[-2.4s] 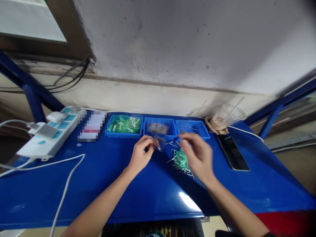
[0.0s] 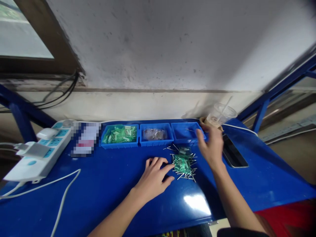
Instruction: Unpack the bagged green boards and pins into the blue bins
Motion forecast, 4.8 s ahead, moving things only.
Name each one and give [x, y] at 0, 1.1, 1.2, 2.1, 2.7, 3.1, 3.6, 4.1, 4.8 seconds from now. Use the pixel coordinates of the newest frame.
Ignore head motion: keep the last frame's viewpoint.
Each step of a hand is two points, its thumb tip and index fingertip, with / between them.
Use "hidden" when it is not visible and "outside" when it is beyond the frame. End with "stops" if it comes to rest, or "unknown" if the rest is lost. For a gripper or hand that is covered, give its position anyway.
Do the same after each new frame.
thin metal pin: hidden [165, 159] [164, 158] [157, 155] hidden hidden hidden hidden hidden
left hand: [172, 176]/[175, 166] [159, 159]/[159, 162] [159, 158]/[159, 162] [153, 153]/[154, 158] [165, 152]/[167, 150] [154, 152]/[156, 155] [152, 148]/[151, 159] [155, 149]/[153, 162] [167, 152]/[167, 150]
right hand: [198, 133]/[200, 128] [227, 158]/[239, 150] unknown

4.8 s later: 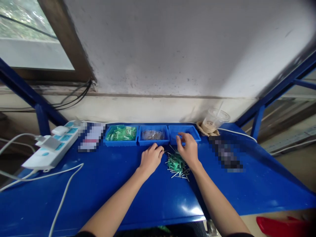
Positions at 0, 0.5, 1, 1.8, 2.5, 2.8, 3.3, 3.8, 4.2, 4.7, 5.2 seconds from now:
thin metal pin: hidden hidden hidden hidden hidden hidden hidden [161, 166] [157, 153] [158, 153] hidden
thin metal pin: hidden hidden hidden hidden hidden hidden hidden hidden hidden [149, 168] [155, 162]
left hand: [163, 152]/[163, 150] [159, 147]/[159, 153] [159, 149]/[160, 154] [166, 165]/[167, 164] [155, 150]/[156, 154] [155, 148]/[156, 155] [158, 153]/[159, 152] [158, 162]/[158, 158] [154, 152]/[155, 155] [155, 151]/[154, 155] [151, 158]/[150, 160]
right hand: [178, 137]/[178, 135] [166, 152]/[165, 152] [165, 152]/[164, 150] [184, 138]/[187, 134] [163, 153]/[163, 152] [163, 154]/[163, 153] [164, 153]/[166, 157] [185, 138]/[187, 140] [162, 155]/[162, 150] [161, 155]/[160, 154] [180, 141]/[184, 137]

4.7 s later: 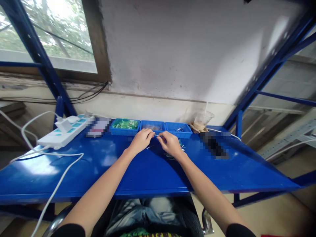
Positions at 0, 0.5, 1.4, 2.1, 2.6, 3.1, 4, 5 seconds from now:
thin metal pin: [148, 147] [153, 146] [158, 135] hidden hidden hidden hidden hidden
left hand: [154, 133]/[153, 138] [150, 144]/[149, 147] [155, 134]/[156, 138] [164, 147]/[164, 145] [156, 136]/[156, 141] [158, 133]/[158, 134] [164, 142]/[168, 139] [158, 136]/[158, 140]
right hand: [159, 137]/[158, 138] [175, 129]/[178, 128] [161, 136]/[161, 138] [166, 132]/[166, 132] [163, 139]/[162, 137] [164, 134]/[164, 140] [187, 125]/[188, 127] [164, 141]/[163, 140]

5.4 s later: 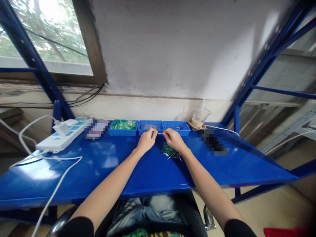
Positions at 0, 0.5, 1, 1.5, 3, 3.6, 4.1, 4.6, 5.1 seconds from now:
bagged green board: hidden hidden hidden hidden hidden hidden hidden [162, 145] [160, 134]
thin metal pin: [160, 133] [169, 126] hidden hidden hidden hidden hidden hidden hidden
thin metal pin: hidden hidden hidden hidden hidden [152, 135] [158, 132] hidden hidden
left hand: [157, 132]/[157, 135] [161, 137]/[164, 136] [158, 141]/[159, 140] [159, 133]/[160, 134] [155, 146]/[156, 147] [149, 130]/[148, 136] [154, 130]/[154, 132] [160, 137]/[158, 137] [156, 136]/[157, 134]
right hand: [164, 134]/[163, 136] [170, 126]/[171, 130] [165, 132]/[165, 133] [163, 134]/[163, 136] [161, 143]/[162, 144] [156, 140]/[155, 137] [161, 133]/[159, 134] [170, 127]/[170, 129] [163, 129]/[163, 137]

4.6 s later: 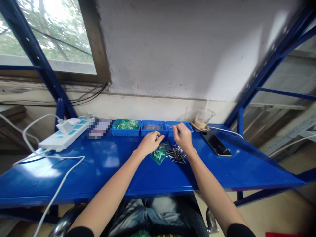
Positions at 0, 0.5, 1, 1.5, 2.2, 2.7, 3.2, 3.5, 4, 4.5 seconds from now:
bagged green board: [158, 156] [158, 156] [158, 156] [158, 156] [156, 156] [158, 151] [159, 135] [159, 133] [159, 130] [161, 131]
bagged green board: [165, 145] [163, 134] [162, 132] [164, 135] [129, 123] [130, 123] [127, 124] stops
left hand: [163, 137]/[161, 137] [159, 136]/[161, 134] [158, 129]/[161, 137] [165, 136]/[167, 132] [125, 120]/[129, 116] [128, 126]/[131, 125] [161, 133]/[162, 135] [156, 132]/[158, 131] [155, 130]/[159, 134] [160, 134]/[163, 132]
right hand: [174, 127]/[173, 130] [167, 129]/[166, 138] [166, 132]/[164, 133] [168, 128]/[164, 134] [154, 158]/[150, 147] [155, 150]/[155, 146] [160, 139]/[159, 139] [165, 128]/[162, 136] [166, 131]/[163, 131] [167, 128]/[166, 135]

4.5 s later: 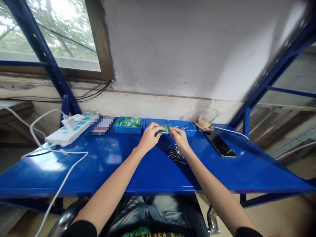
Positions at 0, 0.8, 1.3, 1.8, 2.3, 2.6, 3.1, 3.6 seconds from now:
bagged green board: [164, 130] [129, 119] [133, 121] [133, 121] [130, 121] stops
thin metal pin: hidden hidden hidden hidden [165, 139] [165, 135] [166, 131] hidden
left hand: [163, 133]/[166, 130] [127, 120]/[125, 114] [131, 124]/[131, 117] [132, 122]/[130, 117] [164, 138]/[162, 143] [163, 135]/[162, 140] [163, 132]/[162, 136] [166, 141]/[169, 138]
right hand: [170, 127]/[168, 134] [166, 134]/[163, 133] [172, 146]/[168, 142] [168, 145]/[166, 147] [167, 138]/[164, 138] [168, 133]/[165, 133] [168, 131]/[167, 135] [179, 124]/[178, 127]

